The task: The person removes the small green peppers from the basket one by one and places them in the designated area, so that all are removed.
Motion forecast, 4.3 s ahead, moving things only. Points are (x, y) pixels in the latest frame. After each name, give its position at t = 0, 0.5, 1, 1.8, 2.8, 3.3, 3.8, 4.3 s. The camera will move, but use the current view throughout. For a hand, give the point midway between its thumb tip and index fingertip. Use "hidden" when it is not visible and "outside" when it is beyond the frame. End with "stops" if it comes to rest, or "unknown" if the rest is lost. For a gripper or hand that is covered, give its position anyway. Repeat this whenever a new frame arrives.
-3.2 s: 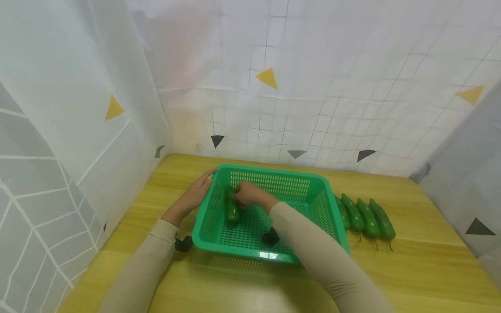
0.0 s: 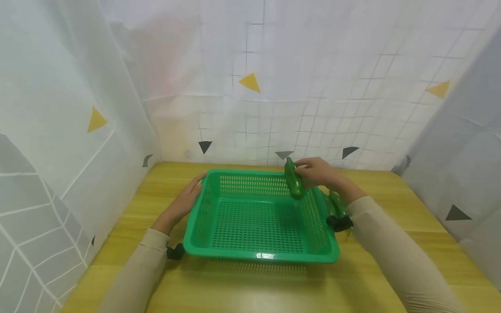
small green pepper: (293, 179) (307, 181) (325, 182) (350, 187) (377, 203) (383, 211) stops
right hand: (299, 169) (314, 169) (331, 171) (357, 175) (385, 191) (391, 197) (389, 204) (392, 203)

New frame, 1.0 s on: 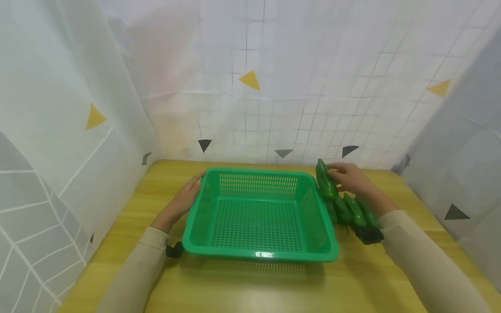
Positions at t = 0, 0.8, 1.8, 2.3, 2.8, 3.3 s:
small green pepper: (325, 181) (350, 186) (377, 202) (383, 210) stops
right hand: (331, 169) (357, 174) (384, 190) (390, 196) (388, 202) (391, 202)

